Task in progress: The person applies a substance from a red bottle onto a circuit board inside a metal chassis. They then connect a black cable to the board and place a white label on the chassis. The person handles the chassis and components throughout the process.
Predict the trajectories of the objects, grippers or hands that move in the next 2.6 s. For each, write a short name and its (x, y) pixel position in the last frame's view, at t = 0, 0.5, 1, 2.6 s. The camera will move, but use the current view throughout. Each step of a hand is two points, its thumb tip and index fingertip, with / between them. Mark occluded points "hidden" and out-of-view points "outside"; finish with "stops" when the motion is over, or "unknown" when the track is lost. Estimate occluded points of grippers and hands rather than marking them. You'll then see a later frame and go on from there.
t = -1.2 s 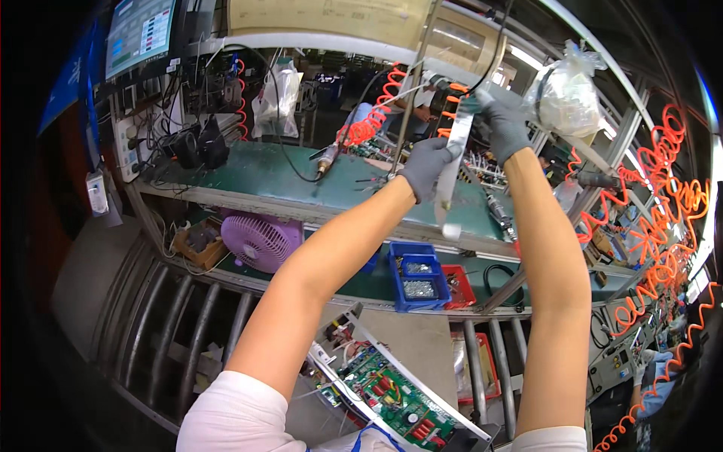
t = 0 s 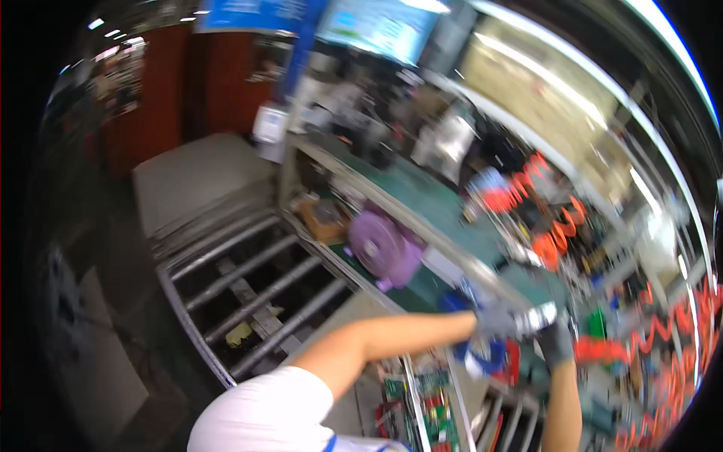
white label strip: (533, 320) (491, 309) (484, 279) (485, 292)
left hand: (522, 331)/(529, 328) (489, 309)/(489, 312) (475, 277)/(476, 278) (478, 294)/(473, 290)
right hand: (568, 308)/(550, 313) (502, 304)/(498, 304) (491, 283)/(490, 280) (488, 289)/(489, 287)

